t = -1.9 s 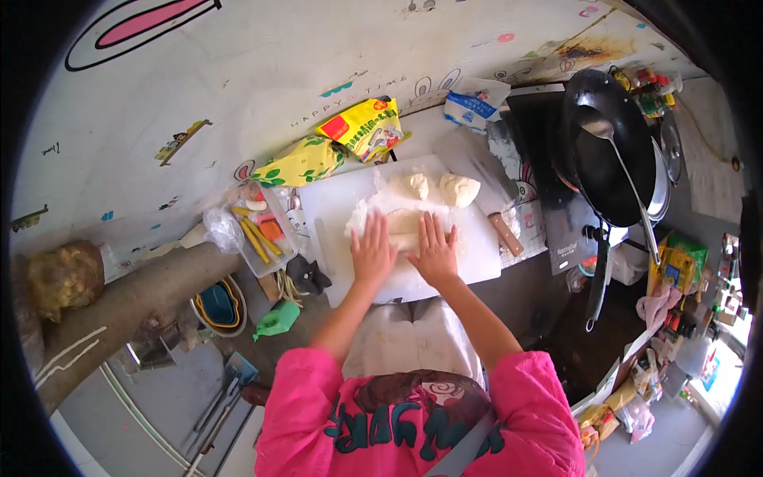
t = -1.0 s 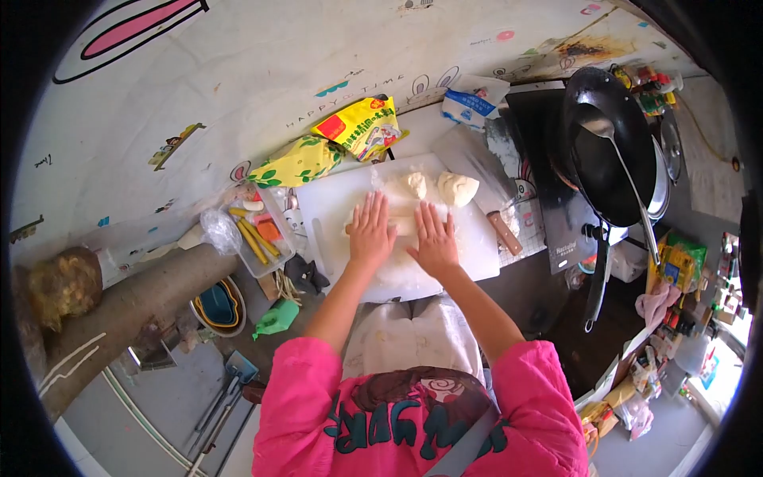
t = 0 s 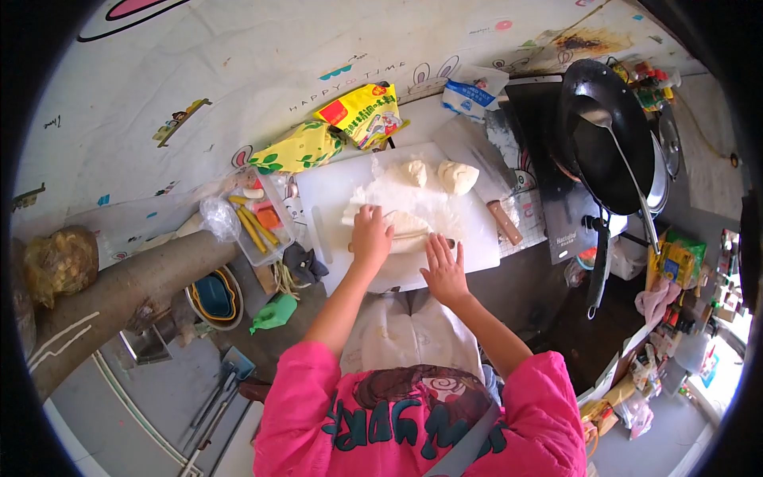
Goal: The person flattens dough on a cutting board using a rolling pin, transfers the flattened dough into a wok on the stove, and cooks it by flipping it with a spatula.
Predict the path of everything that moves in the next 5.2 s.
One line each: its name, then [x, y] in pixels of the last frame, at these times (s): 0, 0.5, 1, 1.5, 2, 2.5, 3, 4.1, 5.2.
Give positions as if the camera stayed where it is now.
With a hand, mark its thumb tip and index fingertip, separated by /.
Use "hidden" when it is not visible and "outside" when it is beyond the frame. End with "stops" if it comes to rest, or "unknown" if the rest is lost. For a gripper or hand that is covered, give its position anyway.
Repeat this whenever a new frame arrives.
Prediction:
wooden rolling pin: [403, 244] [402, 253] [397, 267] [391, 263] [398, 269] [401, 236] [435, 227] [425, 212] [414, 255]
flattened dough sheet: [403, 230] [408, 234] [404, 243] [401, 256] [392, 249] [374, 208] [371, 208] [413, 229] [403, 225]
left hand: [389, 229]/[381, 208] [393, 224]/[388, 215] [398, 213]/[394, 205] [393, 244]/[395, 239] [371, 246]/[375, 236] [376, 252]/[376, 235] [393, 237]/[392, 226] [409, 210]/[399, 178] [392, 278]/[383, 247]
right hand: [422, 271]/[428, 241] [434, 272]/[428, 251] [425, 277]/[423, 267] [417, 246]/[416, 245] [425, 249]/[425, 246] [433, 228]/[432, 224] [452, 242]/[453, 233] [447, 221]/[461, 207] [426, 286]/[446, 251]

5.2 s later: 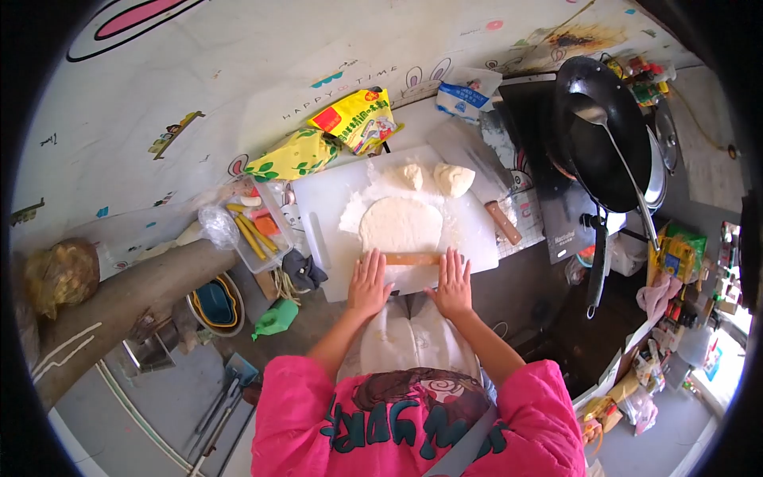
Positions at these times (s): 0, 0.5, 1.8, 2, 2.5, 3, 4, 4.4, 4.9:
wooden rolling pin: [412, 259] [411, 265] [425, 204] [422, 211] [415, 233] [407, 242] [405, 262] [412, 228] [412, 226]
flattened dough sheet: [401, 229] [401, 231] [413, 235] [414, 236] [411, 242] [404, 233] [400, 234] [405, 244] [408, 243]
left hand: [391, 282]/[381, 252] [389, 294]/[382, 264] [406, 192]/[388, 163] [403, 209]/[387, 179] [398, 239]/[388, 207] [391, 236]/[378, 205] [384, 276]/[373, 247] [392, 235]/[380, 205] [390, 237]/[378, 206]
right hand: [425, 289]/[444, 254] [425, 300]/[439, 263] [432, 234]/[456, 202] [430, 249]/[454, 215] [425, 256]/[446, 221] [417, 251]/[431, 213] [428, 291]/[434, 261] [446, 242]/[441, 224] [427, 250]/[450, 221]

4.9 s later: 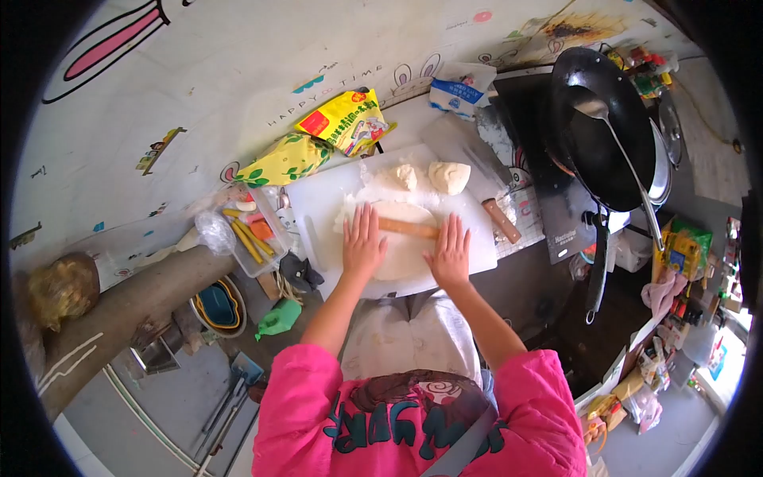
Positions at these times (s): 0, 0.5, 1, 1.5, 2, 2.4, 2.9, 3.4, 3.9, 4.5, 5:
wooden rolling pin: [407, 228] [408, 248] [399, 274] [405, 263] [443, 240] [436, 212] [422, 222] [426, 224] [402, 265] [404, 232] [407, 220]
left hand: [385, 239]/[372, 209] [390, 241]/[377, 211] [379, 297]/[372, 266] [389, 279]/[381, 247] [443, 224]/[444, 194] [383, 222]/[378, 202] [383, 212]/[382, 201] [410, 236]/[417, 207] [392, 261]/[388, 232] [384, 242]/[369, 213] [386, 218]/[364, 191]
right hand: [423, 252]/[445, 221] [423, 251]/[444, 218] [420, 301]/[426, 269] [433, 282]/[432, 265] [449, 258]/[459, 239] [460, 236]/[466, 222] [444, 251]/[449, 236] [437, 247]/[459, 222] [416, 290]/[421, 261] [429, 236]/[435, 217] [426, 257]/[435, 222]

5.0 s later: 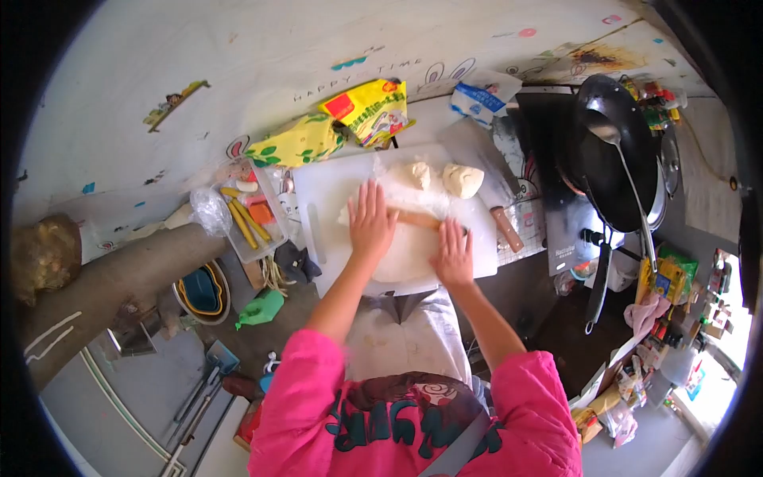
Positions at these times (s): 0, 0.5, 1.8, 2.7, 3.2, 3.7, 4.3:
left hand: [395, 215]/[377, 184] [397, 189]/[379, 159] [562, 291]/[566, 265] [612, 265]/[597, 243] [612, 265]/[598, 244] [614, 263]/[597, 241] [628, 280]/[623, 254]
right hand: [430, 258]/[443, 223] [429, 228]/[445, 191] [593, 280]/[605, 264] [599, 249]/[603, 231] [597, 247]/[600, 229] [599, 246]/[602, 230] [606, 256]/[616, 234]

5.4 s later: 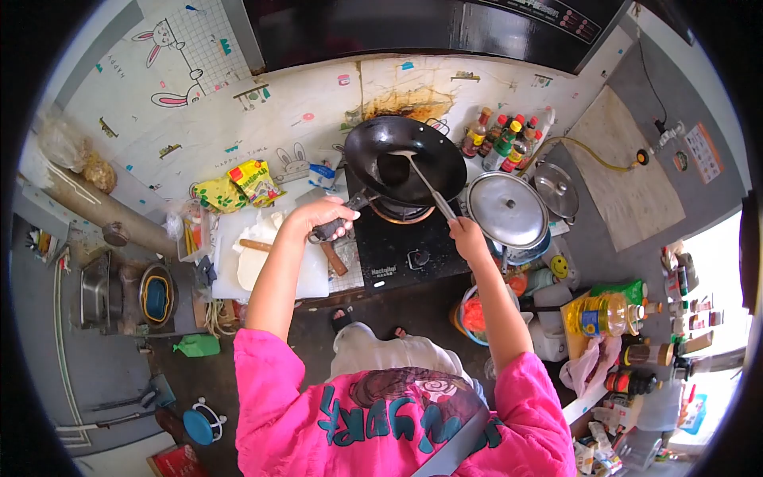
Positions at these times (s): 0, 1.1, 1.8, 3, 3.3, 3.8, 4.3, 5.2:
wooden rolling pin: [263, 247] [263, 247] [265, 247] [263, 275] [267, 277] [259, 275] [257, 270] [262, 264]
left hand: [358, 216]/[349, 219] [348, 232]/[345, 234] [261, 236]/[270, 234] [245, 289]/[230, 275] [245, 284]/[228, 274] [230, 274]/[213, 266] [227, 272]/[209, 264] [227, 260]/[211, 253]
right hand: [450, 219]/[452, 230] [447, 217]/[461, 205] [267, 208]/[263, 187] [254, 258]/[249, 253] [244, 258]/[240, 249] [229, 251]/[228, 244] [238, 251]/[231, 247] [234, 237]/[235, 231]

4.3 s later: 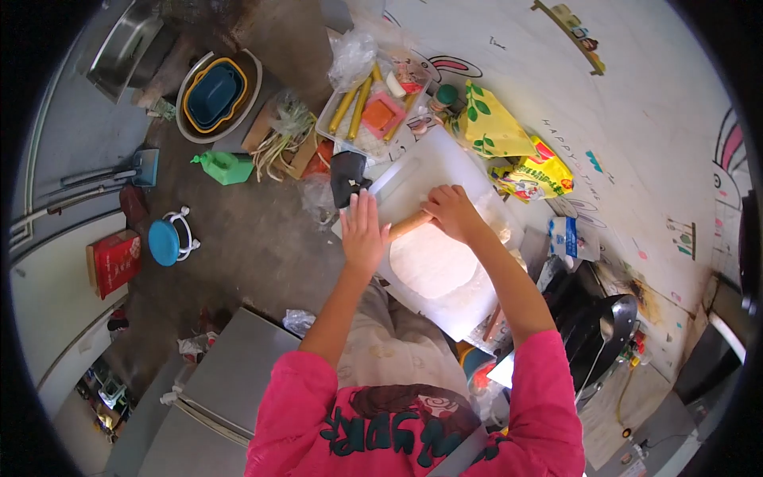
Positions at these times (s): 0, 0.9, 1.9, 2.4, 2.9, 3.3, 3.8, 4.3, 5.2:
wooden rolling pin: [408, 224] [423, 216] [436, 229] [432, 209] [432, 229] [420, 255] [416, 285] [427, 277] [418, 287]
flattened dough sheet: [432, 259] [432, 253] [436, 258] [435, 252] [434, 257] [426, 244] [434, 249] stops
left hand: [387, 226]/[371, 195] [402, 213]/[387, 179] [410, 227]/[402, 193] [406, 200]/[388, 171] [406, 222]/[397, 187] [399, 247]/[400, 213] [378, 293]/[381, 266] [385, 272]/[399, 257] [381, 303]/[394, 275]
right hand: [429, 221]/[425, 206] [438, 190]/[445, 184] [453, 231]/[464, 218] [450, 186]/[457, 178] [448, 238]/[452, 222] [419, 271]/[445, 239] [404, 322]/[420, 291] [444, 280]/[443, 265] [406, 318]/[433, 294]

